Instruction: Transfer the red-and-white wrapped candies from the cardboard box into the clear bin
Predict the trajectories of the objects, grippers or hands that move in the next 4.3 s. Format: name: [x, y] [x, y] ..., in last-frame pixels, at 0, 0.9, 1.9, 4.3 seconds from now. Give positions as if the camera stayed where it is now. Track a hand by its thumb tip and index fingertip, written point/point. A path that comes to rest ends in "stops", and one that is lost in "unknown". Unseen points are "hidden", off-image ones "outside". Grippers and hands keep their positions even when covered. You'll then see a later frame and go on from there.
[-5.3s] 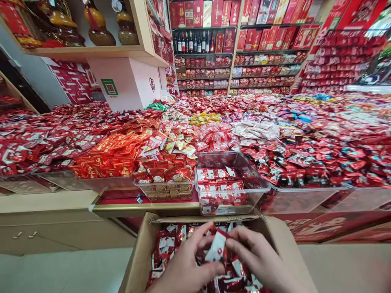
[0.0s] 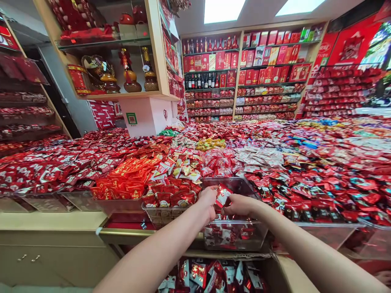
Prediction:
red-and-white wrapped candy: [222, 198] [230, 195] hidden hidden
left hand: [218, 187]/[219, 186] [242, 221]/[239, 221] [237, 228]/[231, 231] [240, 230]/[235, 231]
right hand: [223, 216]/[221, 213] [234, 194]/[234, 190] [239, 236]/[233, 231] [257, 211]/[257, 209]

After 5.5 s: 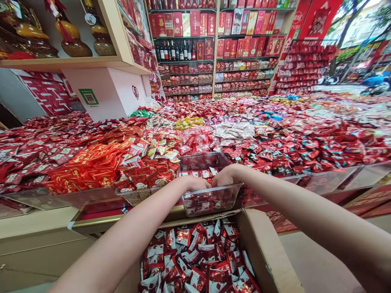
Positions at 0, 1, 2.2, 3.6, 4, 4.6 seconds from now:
left hand: [215, 198]/[210, 200] [212, 208]/[212, 207] [213, 208]/[216, 209] [223, 204]/[217, 212] [221, 203]/[217, 207] [221, 203]/[216, 211]
right hand: [218, 203]/[220, 201] [215, 206]/[215, 204] [219, 183]/[219, 187] unknown

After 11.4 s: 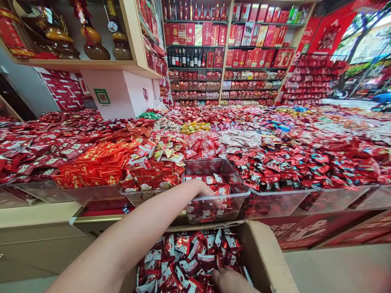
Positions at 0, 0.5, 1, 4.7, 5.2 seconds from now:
red-and-white wrapped candy: hidden hidden hidden [209, 248] [227, 192]
left hand: [221, 214]/[221, 217] [221, 215]/[221, 218] [221, 212]/[222, 211] [221, 209]/[217, 209] unknown

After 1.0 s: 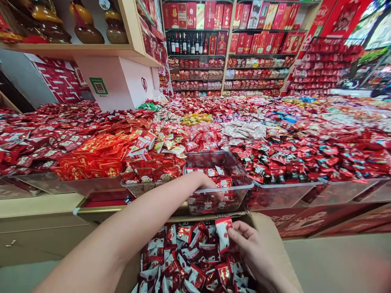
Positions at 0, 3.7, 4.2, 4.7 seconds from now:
red-and-white wrapped candy: hidden [211, 239] [230, 184] [226, 169]
right hand: [229, 233]/[229, 237] [218, 237]/[228, 244] [237, 180]/[241, 177] [233, 167]/[231, 165]

